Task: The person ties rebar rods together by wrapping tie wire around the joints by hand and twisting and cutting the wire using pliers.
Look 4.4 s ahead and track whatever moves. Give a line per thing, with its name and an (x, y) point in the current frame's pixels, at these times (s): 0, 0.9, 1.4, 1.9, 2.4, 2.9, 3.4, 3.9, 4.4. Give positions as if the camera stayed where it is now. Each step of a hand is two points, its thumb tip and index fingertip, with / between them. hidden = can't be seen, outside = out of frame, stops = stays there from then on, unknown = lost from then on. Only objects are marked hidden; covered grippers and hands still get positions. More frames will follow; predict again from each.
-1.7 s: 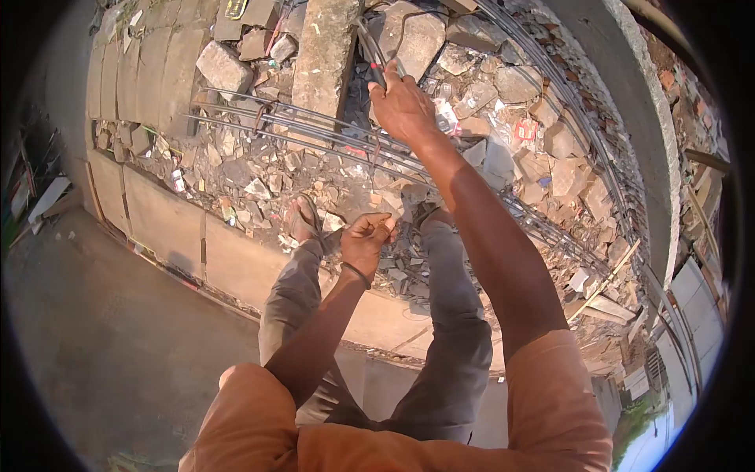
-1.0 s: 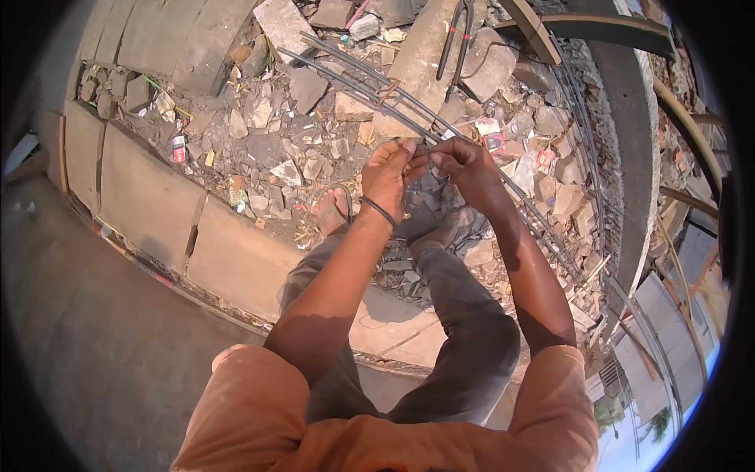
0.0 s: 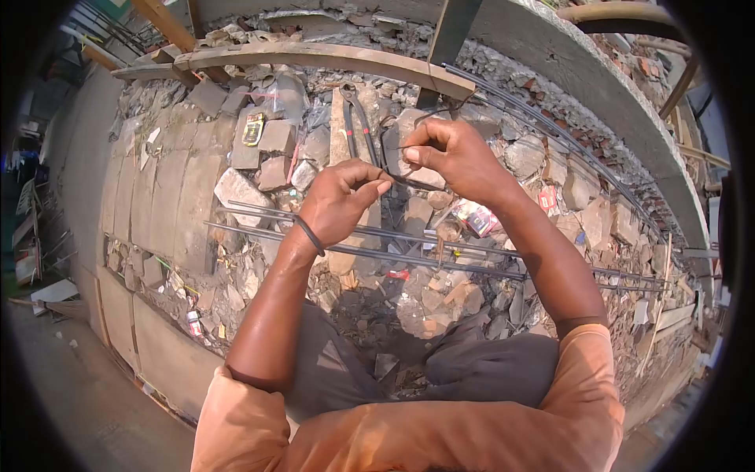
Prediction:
short piece of thin tie wire: (395, 165) (385, 201) (427, 173) (427, 171) (441, 203) (447, 241) (447, 241) (445, 247) (441, 226)
left hand: (384, 183)/(382, 180) (378, 205)/(378, 207) (400, 197)/(400, 203) (398, 201)/(394, 206) (422, 207)/(414, 200) (437, 257)/(443, 243) (441, 259)/(450, 251) (439, 261)/(447, 255) (439, 223)/(435, 225)
right hand: (407, 152)/(410, 153) (402, 149)/(397, 115) (464, 162)/(460, 130) (460, 147)/(460, 119) (468, 190)/(462, 183) (457, 240)/(451, 243) (449, 244)/(442, 246) (449, 240)/(447, 237) (453, 223)/(444, 217)

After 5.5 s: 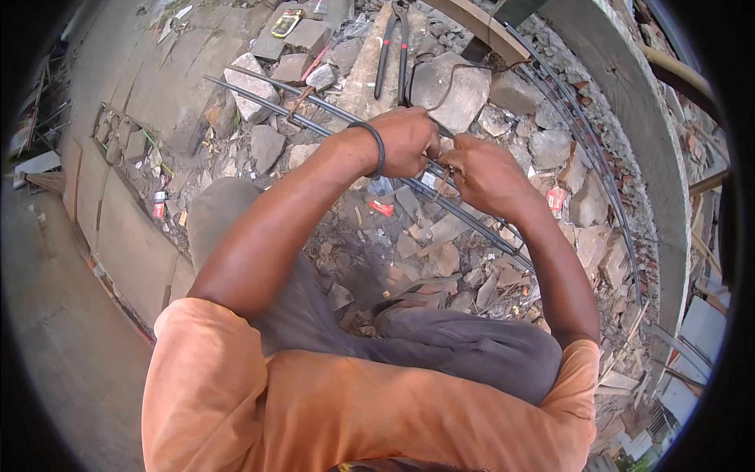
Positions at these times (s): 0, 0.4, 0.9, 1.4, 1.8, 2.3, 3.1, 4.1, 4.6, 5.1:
black pliers with red bands: (395, 45) (395, 45) (395, 45) (395, 45) (395, 45) (395, 45) (395, 45) (560, 66) (518, 179) (514, 165)
short piece of thin tie wire: (436, 162) (437, 161) (452, 170) (452, 169) (455, 172) (449, 163) (457, 156) (445, 163) (440, 167) (439, 167)
long rebar cage with stirrups: (442, 184) (442, 184) (442, 184) (442, 184) (442, 184) (442, 184) (444, 186) (447, 185) (423, 173) (422, 173)
left hand: (417, 161)/(425, 155) (415, 157)/(418, 149) (431, 176)/(442, 180) (421, 170)/(443, 174) (445, 166)/(437, 160) (454, 178)/(452, 170) (450, 174)/(450, 171) (449, 161)/(450, 164) (410, 152)/(412, 144) (410, 152)/(414, 147)
right hand: (465, 172)/(445, 164) (454, 171)/(445, 176) (449, 169)/(438, 168) (461, 172)/(452, 169) (470, 173)/(476, 172) (451, 148)/(455, 145) (467, 134)/(476, 125) (554, 90)/(558, 105) (557, 198)/(538, 167) (555, 176)/(525, 136)

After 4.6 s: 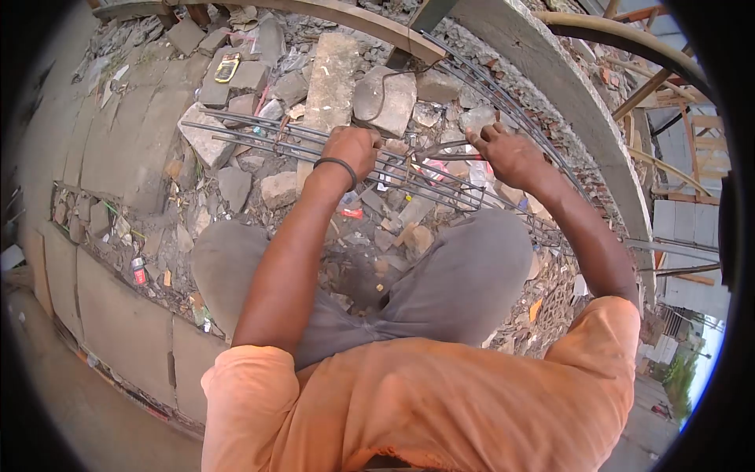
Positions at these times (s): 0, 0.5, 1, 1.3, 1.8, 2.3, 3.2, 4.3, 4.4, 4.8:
black pliers with red bands: (462, 150) (457, 140) (452, 136) (467, 150) (463, 154) (465, 143) (465, 137) (463, 150) stops
long rebar cage with stirrups: (387, 168) (387, 168) (393, 172) (401, 176) stops
left hand: (375, 153)/(374, 146) (376, 153)/(377, 149) (382, 150)/(379, 148) (436, 131)/(458, 137) (435, 134)/(457, 135) (439, 129)/(453, 133) (449, 129)/(464, 131) unknown
right hand: (496, 154)/(474, 136) (489, 138)/(460, 117) (482, 130)/(470, 123) (478, 172)/(491, 166) (486, 167)/(501, 159) (488, 146)/(494, 135) (484, 135)/(485, 128) (488, 155)/(488, 148) stops

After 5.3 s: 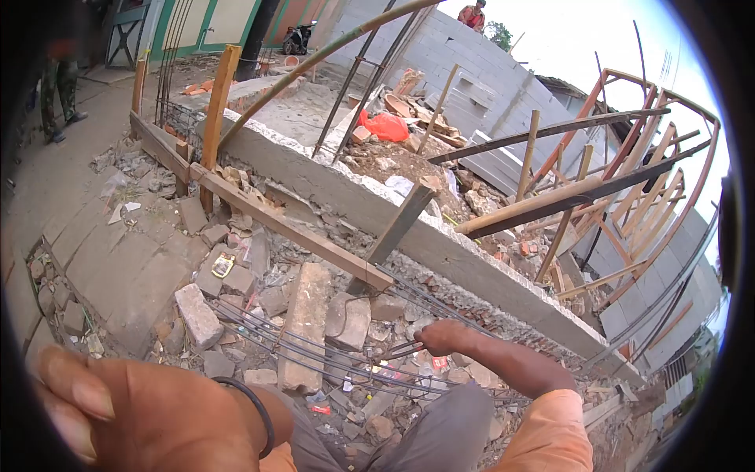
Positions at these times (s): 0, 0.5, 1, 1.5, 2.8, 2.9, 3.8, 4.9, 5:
right hand: (431, 346)/(426, 342) (429, 349)/(427, 344) (427, 343)/(427, 340) (420, 360)/(429, 357) (438, 348)/(426, 332) (437, 351)/(429, 339) (431, 346)/(415, 323) (425, 359)/(438, 355) (423, 362)/(433, 356)

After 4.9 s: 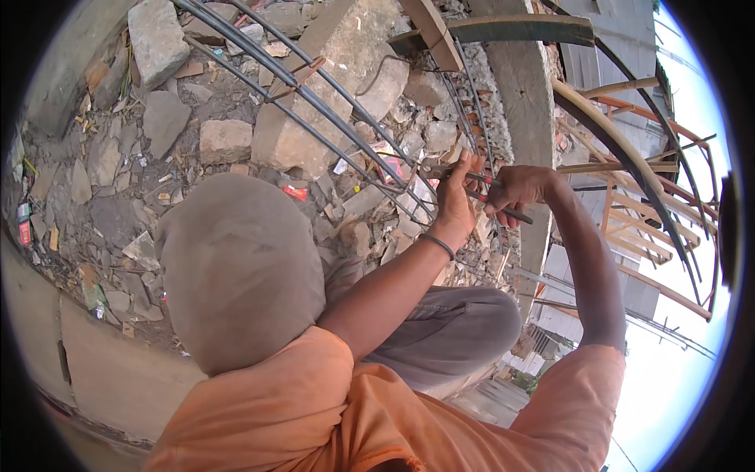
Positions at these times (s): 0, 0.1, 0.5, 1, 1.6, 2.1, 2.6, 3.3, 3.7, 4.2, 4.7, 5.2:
black pliers with red bands: (474, 185) (474, 189) (471, 181) (476, 173) (475, 165) (471, 160) (472, 171) (471, 180) (476, 192) (470, 170) (472, 176) (474, 196)
left hand: (462, 152)/(473, 161) (456, 151)/(473, 163) (459, 153)/(468, 164) (456, 144)/(475, 157) (465, 148)/(474, 142) (466, 144)/(475, 136) (448, 141)/(463, 149) (452, 144)/(466, 159) (453, 153)/(468, 168) (448, 145)/(464, 147) (446, 142)/(461, 156) (457, 160)/(465, 171)
right hand: (488, 208)/(498, 211) (485, 211)/(493, 208) (487, 200)/(490, 184) (504, 184)/(503, 145) (506, 169)/(495, 135) (503, 162)/(495, 141) (495, 174)/(499, 153) (492, 195)/(494, 176) (477, 206)/(490, 219) (492, 179)/(496, 158) (497, 194)/(499, 164) (482, 213)/(484, 214)

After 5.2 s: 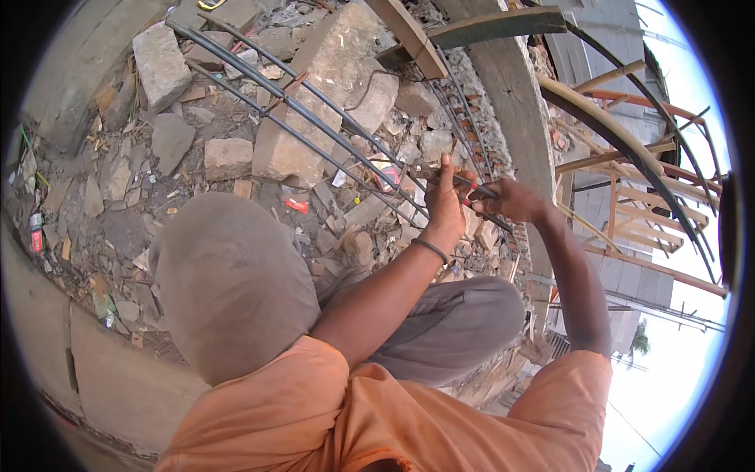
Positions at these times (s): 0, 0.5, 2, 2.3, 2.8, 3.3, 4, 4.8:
black pliers with red bands: (465, 191) (459, 202) (463, 180) (458, 201) (463, 187) (467, 185) (462, 167) (456, 169)
left hand: (444, 157)/(454, 169) (445, 165)/(451, 177) (455, 156)/(461, 160) (462, 175)/(464, 188) (459, 175)/(466, 158) (449, 152)/(460, 152) (438, 140)/(446, 148) (439, 141)/(452, 152)
right hand: (474, 207)/(478, 209) (465, 218)/(459, 216) (491, 195)/(489, 186) (474, 223)/(466, 220) (486, 200)/(487, 168) (474, 203)/(480, 187) (489, 177)/(488, 158) (478, 180)/(477, 160)

